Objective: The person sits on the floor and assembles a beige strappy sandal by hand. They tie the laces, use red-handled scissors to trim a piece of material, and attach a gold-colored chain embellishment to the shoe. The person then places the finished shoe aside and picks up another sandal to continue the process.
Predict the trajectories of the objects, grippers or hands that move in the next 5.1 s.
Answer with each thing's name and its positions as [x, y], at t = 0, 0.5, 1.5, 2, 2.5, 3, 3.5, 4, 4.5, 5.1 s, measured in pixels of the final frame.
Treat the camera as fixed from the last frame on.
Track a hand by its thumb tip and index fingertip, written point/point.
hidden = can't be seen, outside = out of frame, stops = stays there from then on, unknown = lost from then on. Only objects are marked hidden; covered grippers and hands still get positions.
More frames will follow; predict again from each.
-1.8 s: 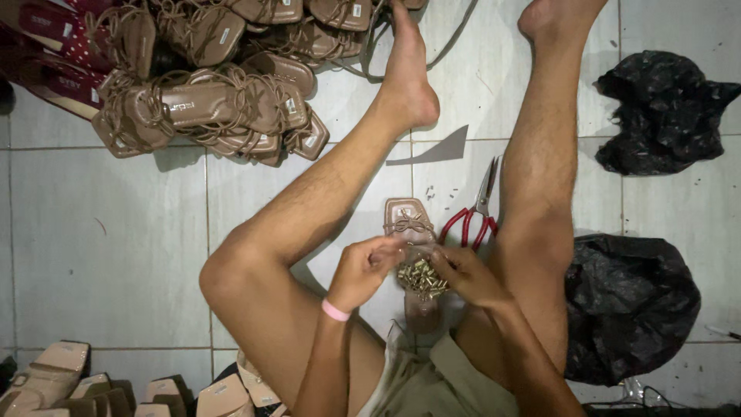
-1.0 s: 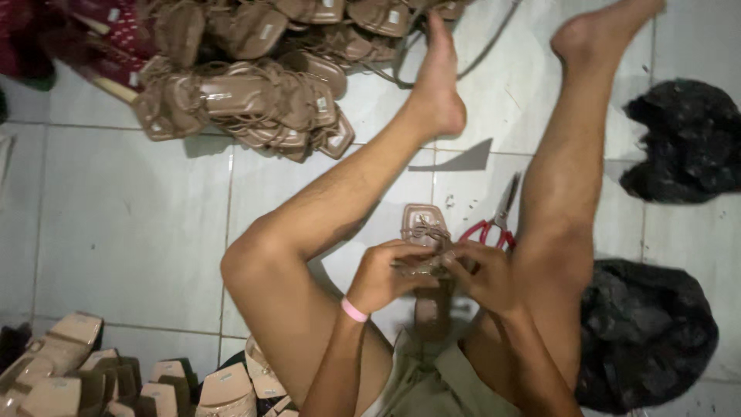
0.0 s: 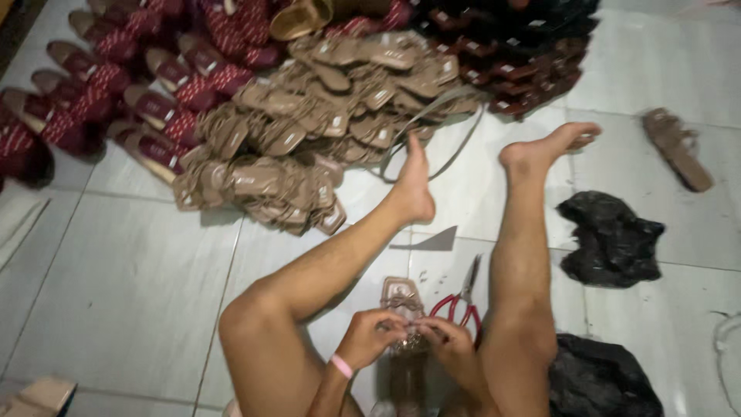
left hand: [404, 335]/[404, 324] [392, 326]/[393, 323] [414, 346]/[412, 333] [412, 350]/[413, 322] [408, 340]/[405, 308] [390, 328]/[395, 323] [404, 343]/[405, 330] [391, 337]/[399, 331] [389, 331]/[396, 325] [409, 340]/[407, 330]
right hand: [422, 330]/[419, 322] [414, 321]/[412, 318] [420, 339]/[424, 325] [417, 345]/[416, 333] [423, 339]/[422, 331] [422, 340]/[426, 333] [425, 342]/[428, 326] [422, 346]/[422, 336] [424, 346]/[425, 336] [421, 346]/[419, 332]

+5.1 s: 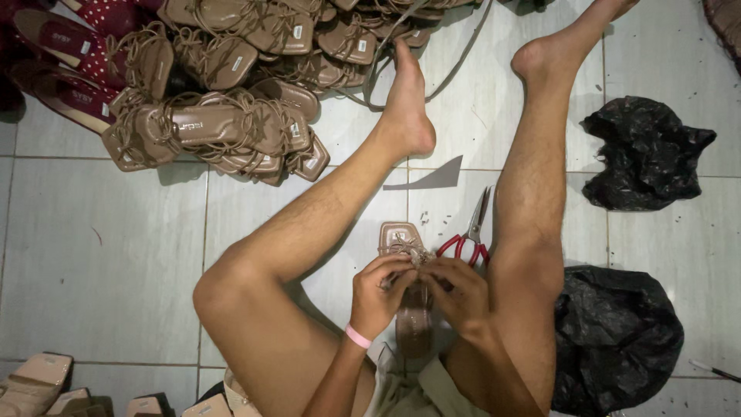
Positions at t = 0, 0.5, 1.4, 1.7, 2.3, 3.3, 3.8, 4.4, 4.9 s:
clear plastic bag of gold metal pieces: [418, 265] [417, 266] [422, 261] [422, 259] [426, 265] [438, 264] [445, 258] [514, 299] [624, 329]
left hand: [413, 273]/[410, 264] [402, 264]/[401, 261] [412, 266]/[413, 261] [406, 260]/[410, 257] [415, 261]/[414, 261] [418, 267]/[416, 265] [428, 265]/[429, 263] [446, 295]/[456, 276] [403, 241]/[405, 232]
right hand: [426, 277]/[424, 263] [430, 277]/[418, 266] [430, 276]/[427, 262] [437, 279]/[424, 263] [437, 289]/[426, 269] [458, 265]/[461, 267] [465, 250]/[447, 244] [502, 310]/[507, 281] [647, 320]/[637, 325]

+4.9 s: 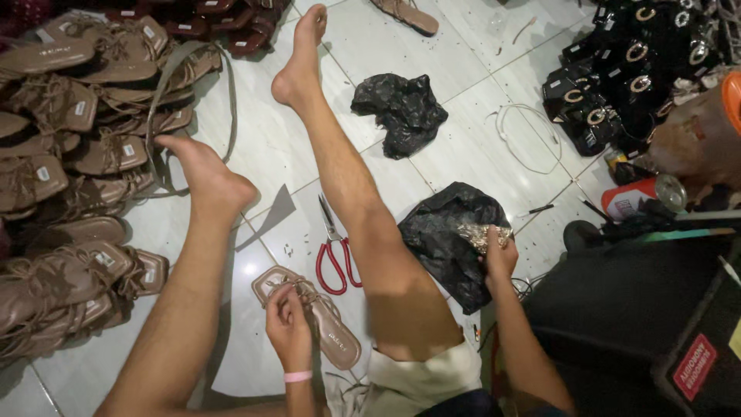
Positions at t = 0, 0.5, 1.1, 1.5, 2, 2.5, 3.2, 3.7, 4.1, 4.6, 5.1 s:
beige strappy sandal: [313, 316] [313, 316] [313, 316] [313, 316] [313, 316] [313, 316] [313, 316] [313, 316] [313, 316] [313, 316] [285, 352]
clear plastic bag of gold metal pieces: [485, 237] [488, 234] [492, 244] [485, 268] [474, 294] [468, 292] [471, 275] [464, 258] stops
left hand: [292, 296]/[290, 288] [277, 296]/[278, 288] [276, 315]/[273, 309] [442, 299]/[434, 290] [408, 327]/[409, 326] [396, 329]/[396, 329] [426, 330]/[421, 311] [271, 398]/[271, 385] [253, 397]/[245, 390] [307, 346]/[294, 342] [331, 304]/[326, 303]
right hand: [491, 222]/[490, 229] [495, 216]/[495, 221] [490, 234]/[488, 238] [470, 283]/[462, 281] [432, 330]/[433, 327] [424, 325]/[427, 324] [451, 307]/[432, 301] [445, 306]/[475, 305] [435, 280]/[438, 266] [475, 252]/[478, 246] [479, 236]/[478, 226]

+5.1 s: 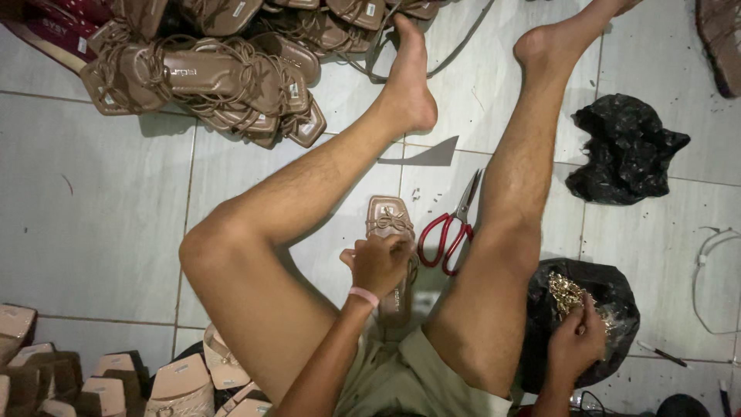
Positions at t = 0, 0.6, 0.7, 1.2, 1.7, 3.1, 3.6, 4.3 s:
beige strappy sandal: [393, 261] [394, 262] [393, 260] [397, 245] outside [450, 111] [480, 119] [419, 128]
left hand: [412, 248]/[407, 244] [409, 247]/[406, 245] [408, 247]/[407, 244] [423, 224]/[421, 214] [410, 259]/[408, 247] [431, 140]/[433, 129] [425, 144]/[429, 127] [425, 148]/[428, 133]
right hand: [580, 306]/[587, 296] [433, 191]/[435, 186] [424, 188]/[428, 175] [422, 133]/[426, 130] [480, 172]/[472, 173] [447, 131]/[447, 126] [431, 129]/[426, 127] [443, 134]/[438, 125]

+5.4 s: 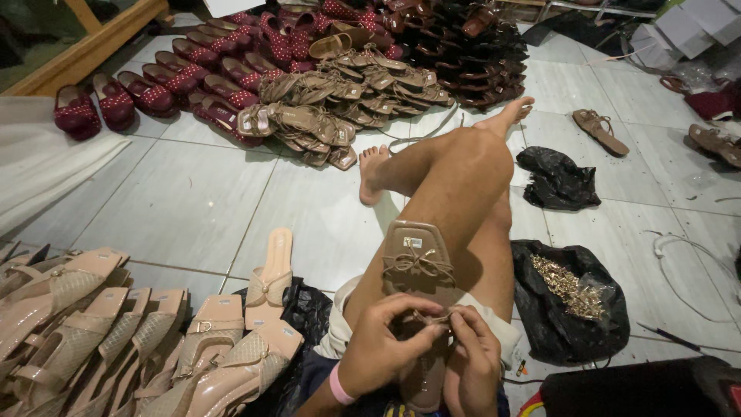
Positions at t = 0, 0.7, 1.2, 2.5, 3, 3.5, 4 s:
beige strappy sandal: [419, 307] [416, 311] [411, 311] [401, 312] stops
left hand: [438, 331]/[441, 310] [434, 331]/[435, 317] [430, 331]/[426, 322] [419, 335]/[415, 320] [416, 348]/[414, 321] [423, 339]/[418, 320] [425, 339]/[422, 320]
right hand: [461, 320]/[450, 310] [447, 328]/[443, 318] [438, 339]/[442, 318] [439, 326]/[430, 325] [431, 330]/[429, 325] [436, 319]/[431, 318] [439, 322]/[436, 320]

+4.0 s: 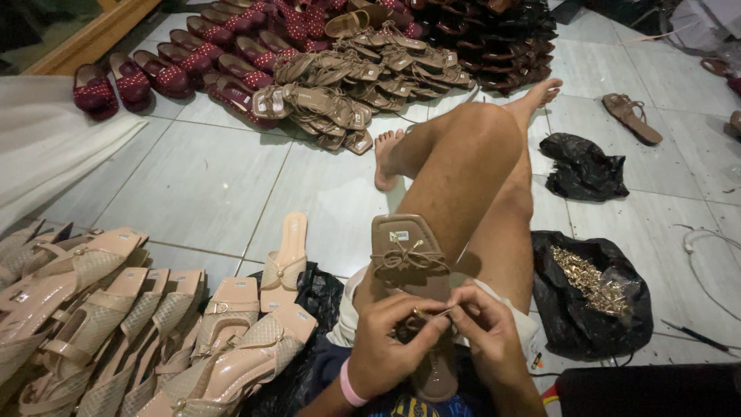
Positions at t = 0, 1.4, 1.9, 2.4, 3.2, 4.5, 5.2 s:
right hand: [456, 309]/[452, 308] [450, 323]/[448, 311] [448, 321]/[452, 306] [448, 319]/[453, 310] [500, 319]/[487, 306] [467, 320]/[472, 312] [462, 323]/[462, 314]

